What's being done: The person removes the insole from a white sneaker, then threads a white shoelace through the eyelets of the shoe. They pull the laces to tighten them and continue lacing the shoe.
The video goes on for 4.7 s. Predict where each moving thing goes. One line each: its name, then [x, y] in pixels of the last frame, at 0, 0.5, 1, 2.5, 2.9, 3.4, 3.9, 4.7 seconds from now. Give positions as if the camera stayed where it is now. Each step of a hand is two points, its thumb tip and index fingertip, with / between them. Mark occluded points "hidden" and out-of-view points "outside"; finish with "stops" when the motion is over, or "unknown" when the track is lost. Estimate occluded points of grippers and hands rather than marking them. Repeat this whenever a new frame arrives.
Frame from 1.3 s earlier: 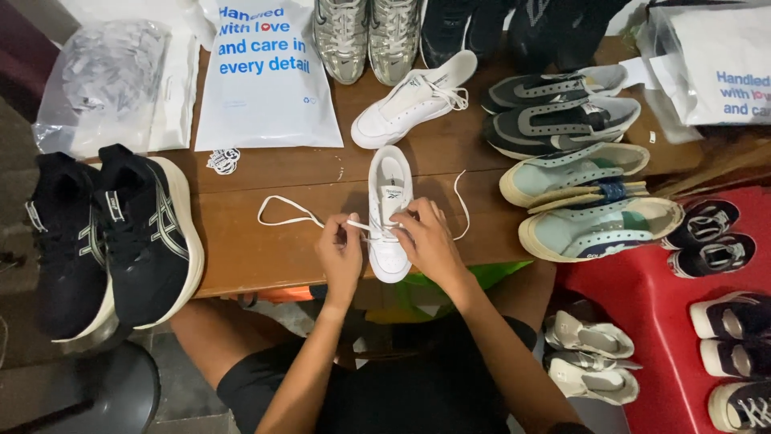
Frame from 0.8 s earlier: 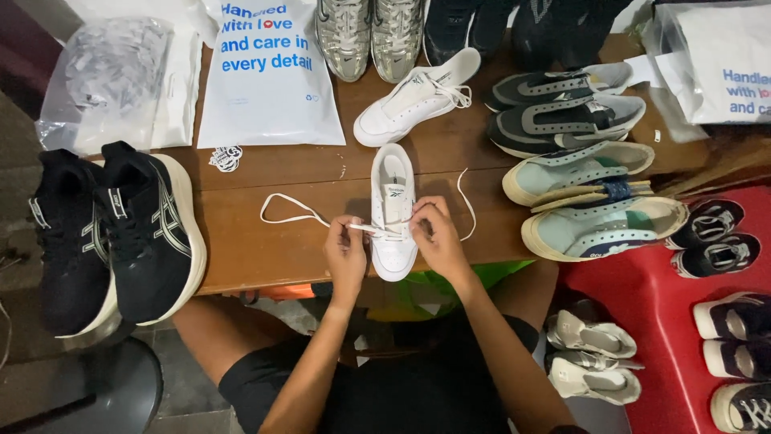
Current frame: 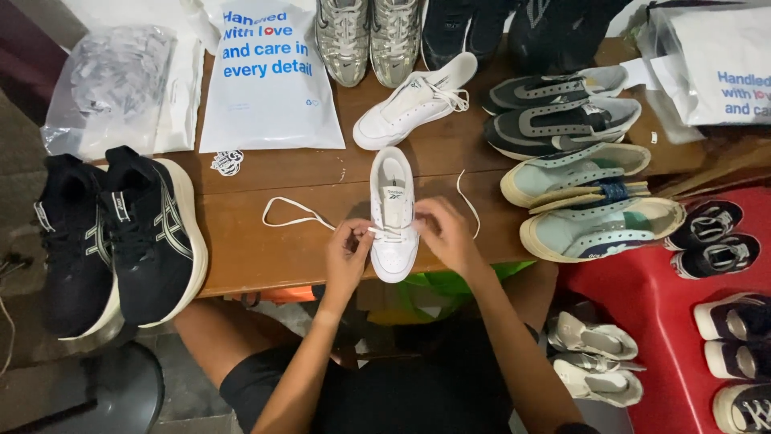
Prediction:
white shoelace: [385, 233] [388, 234] [389, 234] [381, 233] [381, 232] [384, 231] [369, 232] [343, 229]
partly laced white sneaker: [393, 215] [393, 215] [390, 217] [377, 218] [376, 217] [377, 218] [375, 222] [370, 218]
left hand: [371, 231]/[372, 226] [370, 233]/[370, 228] [378, 210]/[387, 202] [396, 201]/[385, 201] [395, 202]/[385, 201] [389, 197]/[382, 187] [399, 190]/[390, 153] [335, 210]/[346, 209]
right hand: [413, 225]/[412, 210] [411, 229]/[410, 228] [406, 227]/[405, 227] [399, 225]/[399, 228] [399, 226]/[401, 230] [411, 229]/[413, 233] [375, 175]/[361, 169] [361, 251]/[357, 247]

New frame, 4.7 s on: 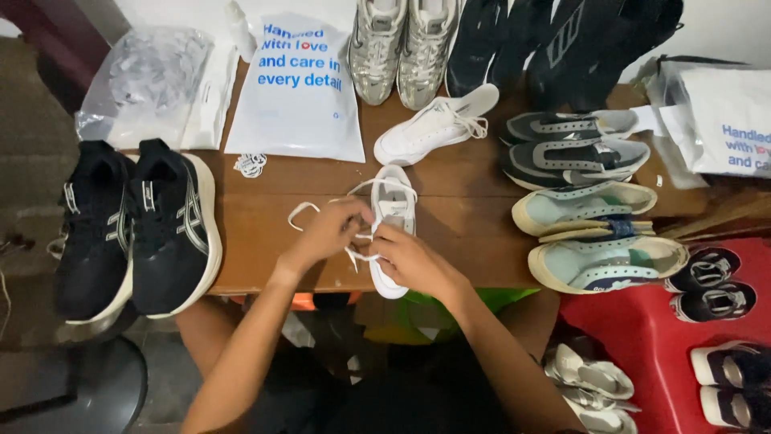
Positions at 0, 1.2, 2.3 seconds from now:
white shoelace: [364, 237] [392, 238] [381, 204]
left hand: [358, 219]/[369, 219] [339, 247]/[347, 270] [297, 218]/[307, 243]
right hand: [379, 261]/[375, 257] [525, 167]/[514, 170] [472, 178]/[478, 177]

